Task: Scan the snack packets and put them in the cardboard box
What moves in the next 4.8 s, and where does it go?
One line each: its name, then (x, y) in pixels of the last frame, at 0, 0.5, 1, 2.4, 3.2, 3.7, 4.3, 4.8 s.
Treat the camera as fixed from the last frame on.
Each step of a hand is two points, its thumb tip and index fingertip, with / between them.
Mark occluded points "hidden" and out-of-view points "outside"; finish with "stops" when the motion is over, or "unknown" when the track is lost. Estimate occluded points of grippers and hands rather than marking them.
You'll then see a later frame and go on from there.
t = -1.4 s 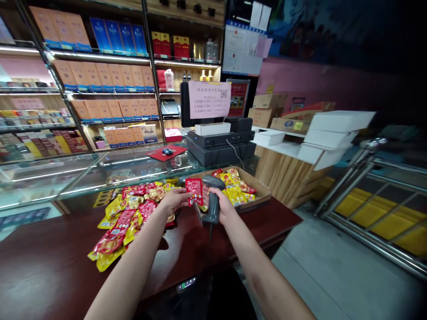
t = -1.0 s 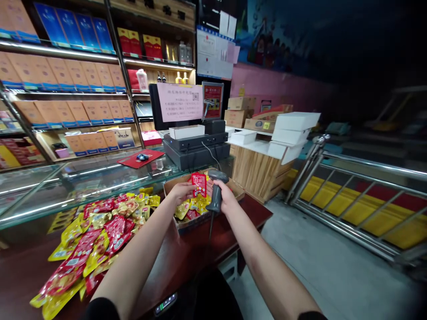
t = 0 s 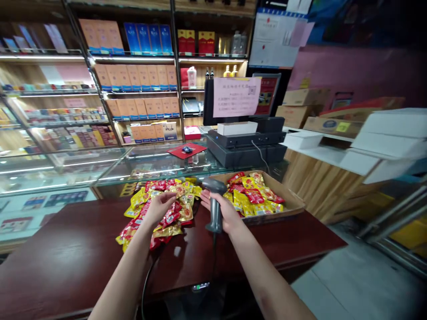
dark gray barcode scanner: (215, 201) (187, 217) (188, 216) (185, 238) (187, 237) (198, 209) (230, 199) (236, 196)
red snack packet: (171, 214) (171, 214) (169, 207) (174, 197) (175, 196) (181, 204) (213, 191) (231, 193)
left hand: (179, 198)/(178, 196) (166, 215)/(163, 209) (168, 210)/(161, 202) (172, 201)/(169, 200) (174, 201)/(170, 200) (179, 207)/(174, 205) (215, 192)/(212, 192) (248, 189)/(243, 186)
right hand: (210, 194)/(207, 191) (180, 211)/(179, 211) (182, 210)/(182, 209) (178, 238)/(180, 240) (179, 235)/(180, 236) (194, 202)/(190, 198) (227, 190)/(224, 188) unknown

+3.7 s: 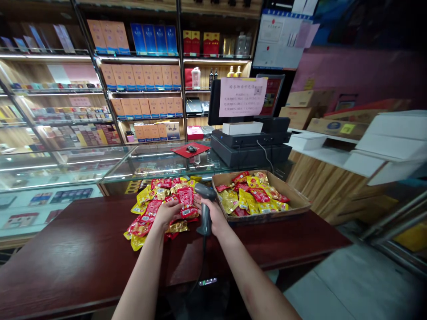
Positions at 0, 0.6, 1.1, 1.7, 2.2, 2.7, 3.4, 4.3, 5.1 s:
dark gray barcode scanner: (206, 206) (237, 196) (243, 194) (250, 191) (196, 199) (187, 207) (200, 206) (204, 212) (193, 225)
red snack packet: (187, 202) (218, 190) (236, 192) (257, 194) stops
red snack packet: hidden (176, 206) (176, 206) (176, 206) (176, 206) (176, 206) (173, 212) (185, 197) (184, 192)
left hand: (186, 204)/(181, 203) (222, 190)/(218, 190) (254, 187)/(248, 185) (224, 183)/(220, 180) (172, 194)/(169, 192) (171, 208)/(169, 202) (169, 203)/(162, 192) (184, 196)/(181, 198) (180, 192)/(178, 195)
right hand: (201, 199)/(197, 196) (234, 187)/(231, 186) unknown

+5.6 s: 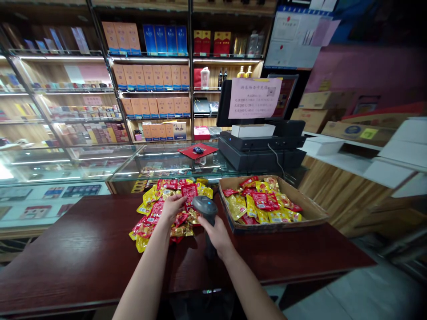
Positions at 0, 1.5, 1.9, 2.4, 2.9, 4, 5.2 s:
dark gray barcode scanner: (207, 220) (281, 198) (286, 197) (251, 193) (208, 201) (198, 212) (214, 208)
red snack packet: (189, 196) (258, 187) (263, 199) stops
red snack packet: hidden hidden (179, 218) (179, 218) (179, 218) hidden (195, 213)
left hand: (190, 197)/(184, 199) (256, 185)/(251, 184) (255, 181)/(250, 179) (226, 182)/(222, 180) (184, 191)/(181, 190) (179, 215)/(181, 216) (195, 213)/(193, 216)
right hand: (199, 216)/(199, 212) (278, 190)/(274, 188) (282, 190)/(279, 186) (247, 186)/(244, 182) (204, 195)/(201, 191) (193, 207)/(191, 203) (208, 204)/(208, 199)

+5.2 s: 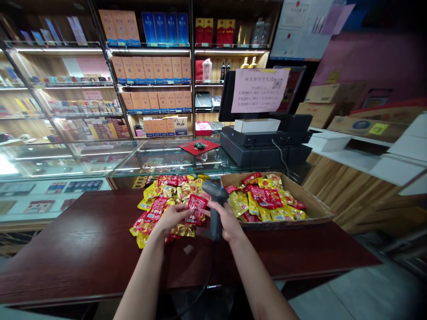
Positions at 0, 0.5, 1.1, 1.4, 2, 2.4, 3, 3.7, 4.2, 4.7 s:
dark gray barcode scanner: (216, 205) (206, 232) (202, 235) (203, 234) (226, 213) (249, 209) (278, 198) (214, 224) (214, 221) (203, 219)
red snack packet: (196, 210) (190, 192) (193, 196) (193, 195) (203, 210) (227, 206) (241, 207) stops
gold foil snack packet: hidden hidden hidden hidden hidden hidden (191, 208) (191, 208) (192, 205) (185, 183)
left hand: (195, 210)/(193, 213) (193, 194)/(187, 195) (194, 199)/(190, 194) (195, 198)/(187, 196) (205, 209)/(202, 210) (228, 204)/(225, 206) (245, 198)/(242, 197) (187, 216)/(188, 208) (195, 209)/(194, 202) (186, 185)/(185, 183)
right hand: (209, 201)/(209, 196) (197, 232)/(199, 234) (192, 236)/(194, 236) (193, 235)/(195, 236) (221, 207)/(214, 202) (243, 201)/(235, 198) (270, 191)/(265, 185) (204, 220)/(206, 224) (206, 218)/(208, 222) (192, 216)/(195, 219)

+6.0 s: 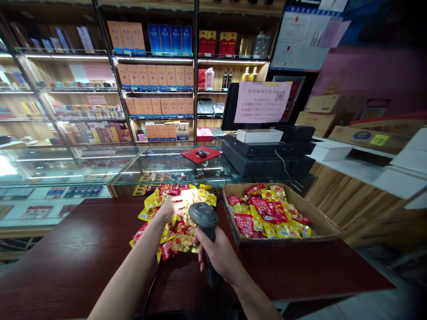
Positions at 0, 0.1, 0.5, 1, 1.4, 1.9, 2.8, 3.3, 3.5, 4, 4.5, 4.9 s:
dark gray barcode scanner: (207, 232) (207, 232) (208, 230) (210, 229) (218, 214) (258, 210) (292, 209) (246, 201) (227, 203) (205, 221) (211, 226) (216, 225)
gold foil snack packet: (189, 199) (189, 199) (189, 200) (190, 200) (196, 206) (235, 203) (268, 205) hidden hidden hidden hidden hidden
gold foil snack packet: (184, 244) (184, 244) (184, 244) (184, 244) (184, 244) (184, 244) (184, 244) (184, 244) (184, 244) (184, 244) (195, 240) (191, 208)
right hand: (195, 227)/(197, 234) (195, 227)/(196, 233) (197, 224)/(199, 231) (199, 224)/(199, 227) (212, 206)/(209, 204) (252, 198)/(250, 198) (286, 198)/(282, 199) (239, 191)/(236, 191) (220, 193)/(217, 193) (197, 212)/(195, 212) (202, 216)/(199, 217) (207, 217)/(205, 213)

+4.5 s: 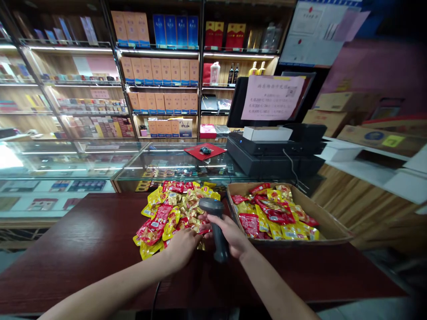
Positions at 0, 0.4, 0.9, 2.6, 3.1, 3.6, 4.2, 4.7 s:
dark gray barcode scanner: (216, 225) (223, 224) (220, 246) (230, 213) (276, 210) (279, 205) (284, 200) (230, 197)
gold foil snack packet: (199, 238) (195, 206) (198, 204) (209, 212) (253, 208) (277, 208) (268, 206) hidden
left hand: (196, 244)/(202, 245) (196, 212)/(195, 213) (197, 205)/(192, 202) (209, 209)/(201, 207) (251, 202)/(249, 200) (278, 196)/(270, 192) (249, 190)/(246, 186) (203, 190)/(201, 187)
right hand: (208, 215)/(204, 215) (213, 216)/(211, 212) (209, 240)/(212, 243) (223, 205)/(221, 205) (267, 199)/(266, 202) unknown

